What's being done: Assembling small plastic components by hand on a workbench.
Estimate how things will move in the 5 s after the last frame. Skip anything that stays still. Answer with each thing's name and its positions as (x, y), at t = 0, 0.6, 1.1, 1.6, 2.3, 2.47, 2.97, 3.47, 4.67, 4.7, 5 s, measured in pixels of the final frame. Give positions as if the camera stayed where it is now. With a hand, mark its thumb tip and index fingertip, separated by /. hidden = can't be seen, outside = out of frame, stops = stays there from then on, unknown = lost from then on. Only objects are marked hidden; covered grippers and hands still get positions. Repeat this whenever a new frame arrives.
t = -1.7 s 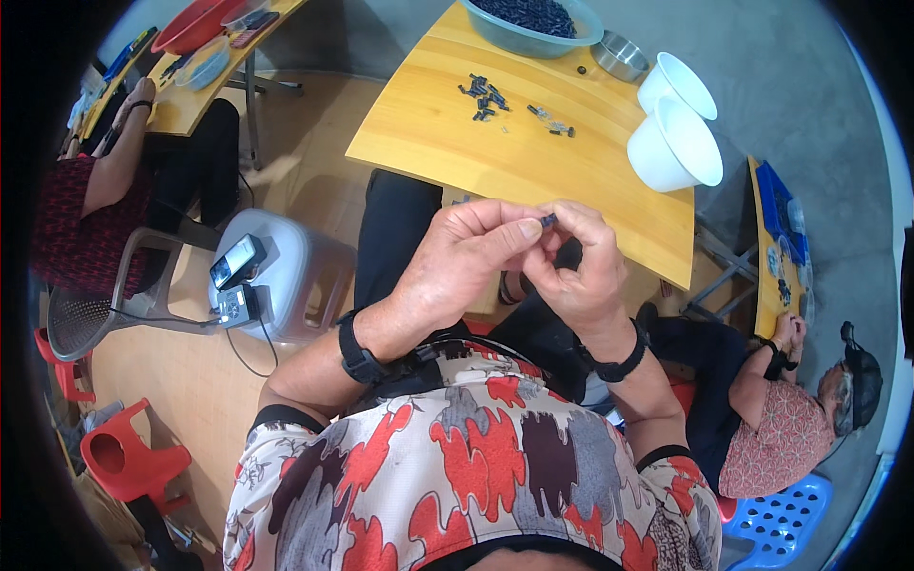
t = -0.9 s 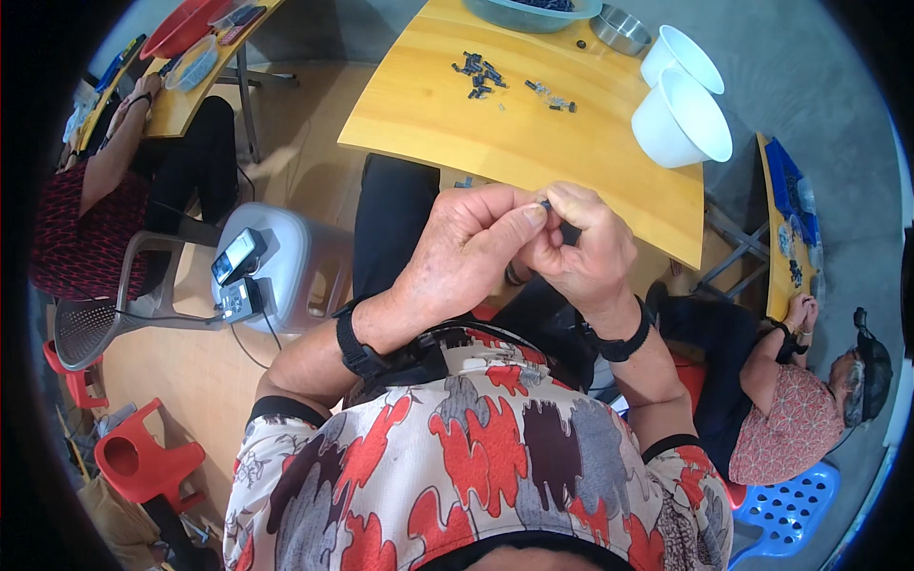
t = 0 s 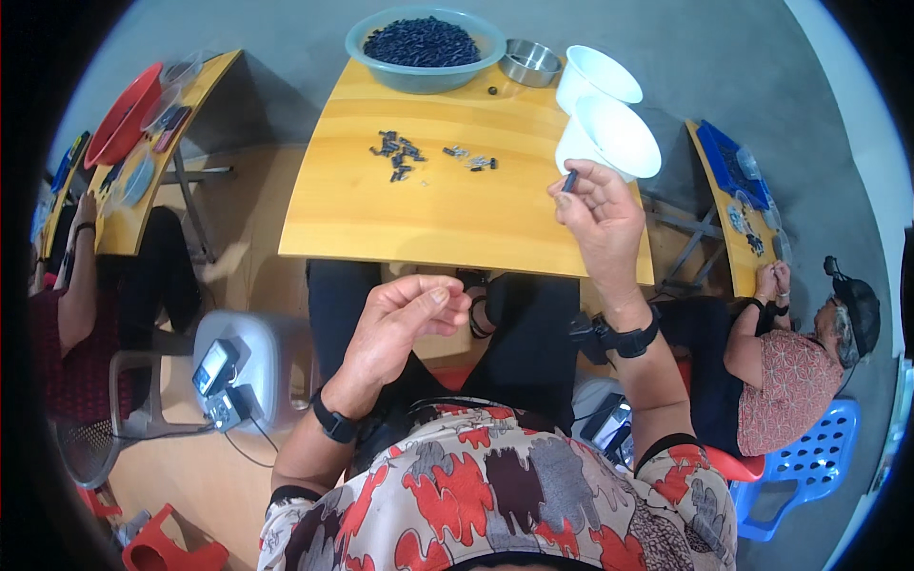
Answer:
dark blue assembled plastic connector: (570, 180) (628, 114) hidden hidden hidden hidden hidden hidden hidden hidden hidden
small dark blue plastic sleeve: hidden hidden hidden hidden hidden hidden hidden (409, 168) (377, 243) (369, 237) (344, 188)
right hand: (558, 199)/(566, 169) (622, 126)/(629, 106) (502, 167)/(502, 160) (482, 176)/(483, 176) (503, 172)/(501, 168) (496, 167)/(494, 162) (462, 177)/(457, 169) (416, 170)/(413, 166) (454, 217)/(453, 210) (463, 208)/(462, 202) (493, 175)/(493, 167)

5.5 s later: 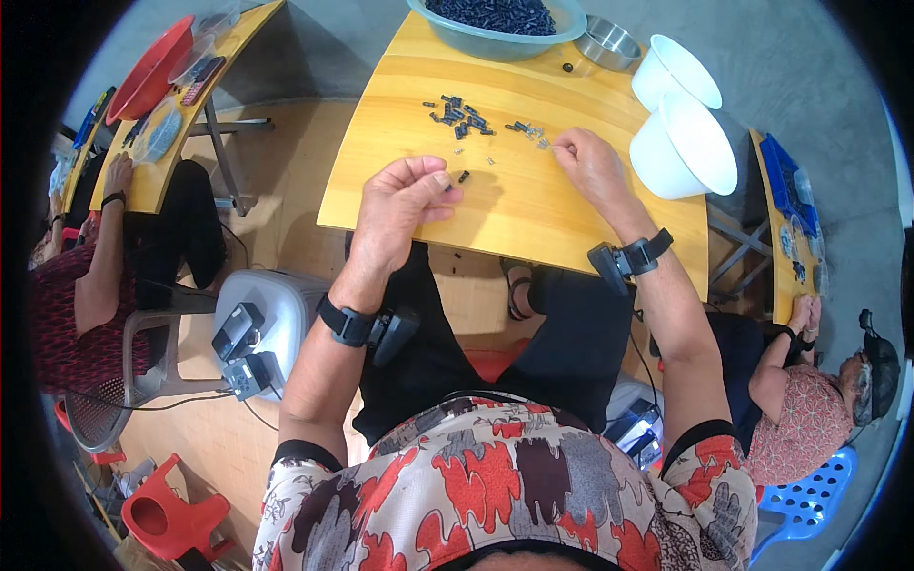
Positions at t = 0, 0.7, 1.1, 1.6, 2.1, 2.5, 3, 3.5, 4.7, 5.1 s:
small dark blue plastic sleeve: (448, 187) (508, 256) (534, 293) (522, 289) (533, 233) hidden hidden hidden hidden hidden
small dark blue plastic piece: (430, 104) (430, 104) (430, 104) (430, 104) (430, 104) (430, 104) (430, 104) (430, 104) (396, 83) (378, 67)
tiny clear plastic insert: hidden (551, 217) (576, 275) (555, 251) (538, 233) (527, 228) hidden hidden hidden (570, 266)
left hand: (439, 176)/(441, 170) (507, 270)/(510, 237) (525, 311)/(531, 274) (517, 301)/(523, 279) (523, 241)/(528, 235) (513, 232)/(518, 235) (513, 237)/(518, 241) (512, 262)/(519, 265) (391, 73)/(396, 77) (373, 55)/(377, 57)
right hand: (558, 152)/(562, 148) (555, 227)/(548, 206) (579, 282)/(567, 265) (570, 182)/(568, 175) (543, 239)/(542, 228) (532, 237)/(538, 228) (556, 194)/(561, 188) (535, 255)/(530, 237) (565, 276)/(568, 269) (569, 273)/(572, 267)

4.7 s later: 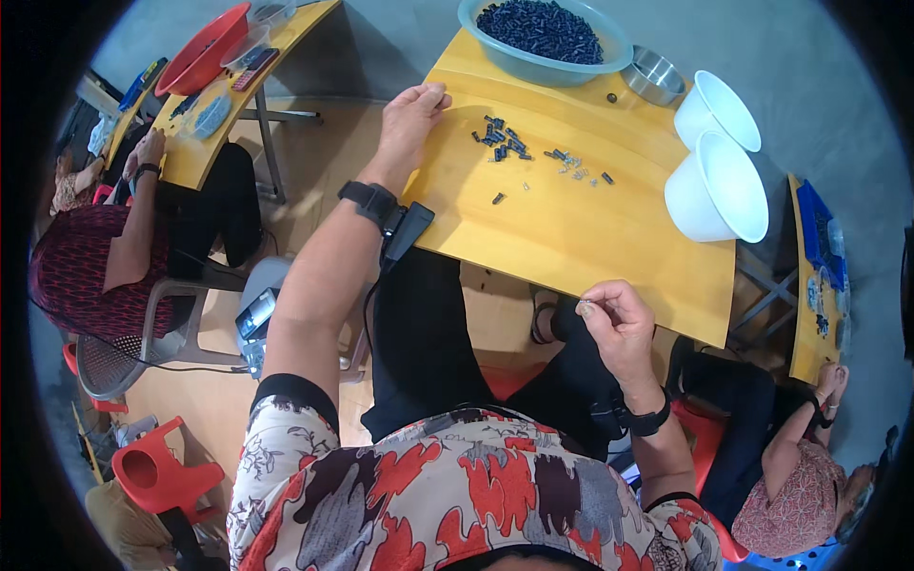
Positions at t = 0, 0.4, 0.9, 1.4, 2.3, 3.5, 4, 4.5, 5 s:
small dark blue plastic sleeve: hidden hidden hidden (504, 301) (518, 335) (527, 364) (537, 373) (538, 369) (536, 359)
small dark blue plastic piece: (440, 100) (424, 82) hidden hidden hidden hidden hidden hidden hidden
tiny clear plastic insert: hidden (589, 299) (598, 296) (583, 304) (547, 323) (565, 372) (568, 358) (567, 355) (547, 360)
left hand: (437, 89)/(442, 93) (421, 69)/(425, 71) (412, 64)/(418, 65) (500, 312)/(511, 298) (502, 341)/(515, 314) (510, 372)/(524, 341) (520, 380)/(542, 355) (521, 378)/(542, 349) (516, 369)/(532, 348)
right hand: (583, 307)/(586, 301) (588, 305)/(591, 300) (595, 301)/(599, 294) (573, 320)/(581, 314) (545, 330)/(545, 319) (561, 379)/(567, 371) (563, 361)/(572, 358) (561, 363)/(558, 351) (560, 356)/(547, 350)

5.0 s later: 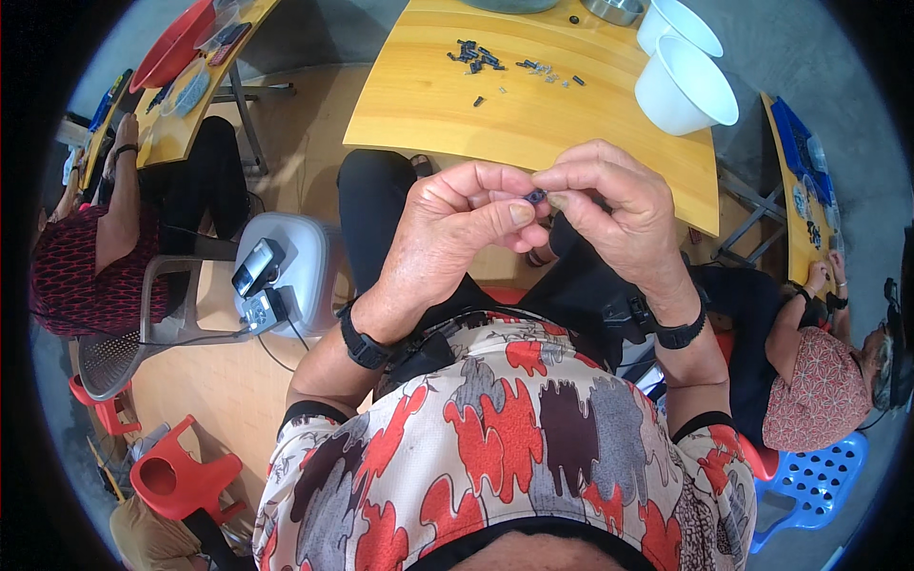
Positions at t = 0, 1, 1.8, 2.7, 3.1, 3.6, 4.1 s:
small dark blue plastic sleeve: (536, 197) hidden (516, 202) (510, 193) (505, 186) (493, 180) (495, 171)
tiny clear plastic insert: (547, 196) hidden (529, 198) (519, 189) (516, 179) (499, 179) (504, 169)
left hand: (518, 207)/(530, 189) (513, 209)/(524, 194) (510, 218)/(517, 189) (503, 215)/(506, 188) (499, 200)/(503, 179) (485, 193)/(492, 174) (486, 179)/(493, 166)
right hand: (558, 194)/(545, 181) (540, 205)/(537, 198) (539, 199)/(540, 189) (528, 186)/(523, 181) (530, 178)/(525, 173) (512, 183)/(507, 174) (574, 111)/(578, 105)

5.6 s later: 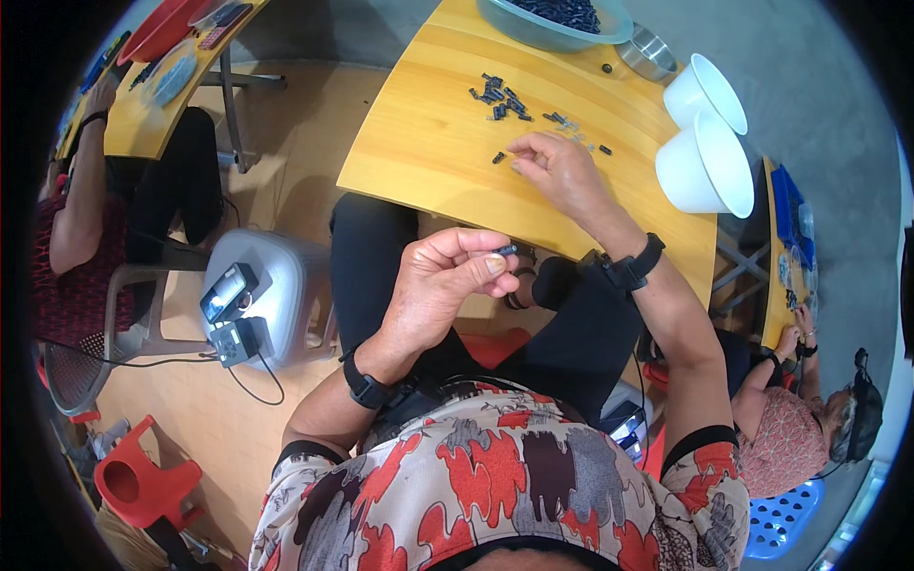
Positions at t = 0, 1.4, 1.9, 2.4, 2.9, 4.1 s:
small dark blue plastic sleeve: (504, 251) (548, 288) (548, 292) (546, 291) (550, 301) (573, 311)
small dark blue plastic cap: (498, 158) (567, 283) (567, 279) (557, 276) hidden hidden
left hand: (494, 262)/(502, 241) (534, 302)/(542, 274) (536, 307)/(546, 287) (535, 306)/(547, 282) (541, 316)/(553, 311) (566, 329)/(576, 326)
right hand: (517, 167)/(517, 153) (586, 291)/(583, 283) (574, 297)/(571, 282) (561, 294)/(566, 282) (543, 331)/(561, 300) (556, 317)/(580, 297)

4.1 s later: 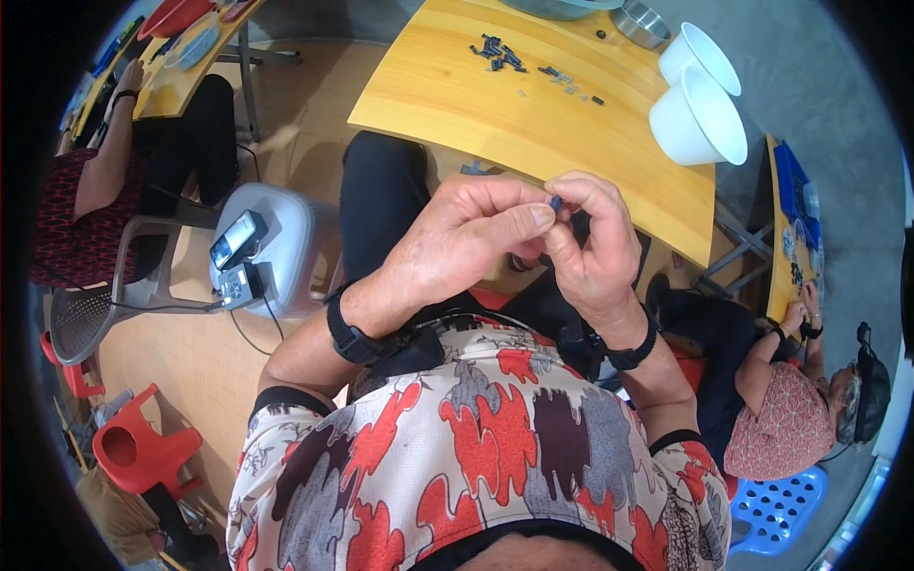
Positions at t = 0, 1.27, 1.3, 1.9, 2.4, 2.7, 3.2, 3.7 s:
small dark blue plastic sleeve: (556, 204) (567, 219) (567, 219) (564, 220) (569, 203) (609, 183) (733, 109) hidden
small dark blue plastic cap: hidden (576, 210) (576, 211) (574, 203) (572, 197) (614, 171) (733, 103) hidden
left hand: (548, 215)/(561, 223) (552, 240)/(567, 234) (552, 244)/(567, 236) (552, 231)/(562, 241) (562, 218)/(565, 222) (560, 231)/(572, 205) (524, 204)/(535, 194) (498, 182)/(511, 179)
right hand: (542, 218)/(560, 188) (541, 226)/(569, 193) (541, 229)/(572, 196) (534, 227)/(569, 199) (545, 217)/(572, 184) (590, 193)/(613, 159) (730, 117)/(741, 98) (606, 113)/(608, 102)

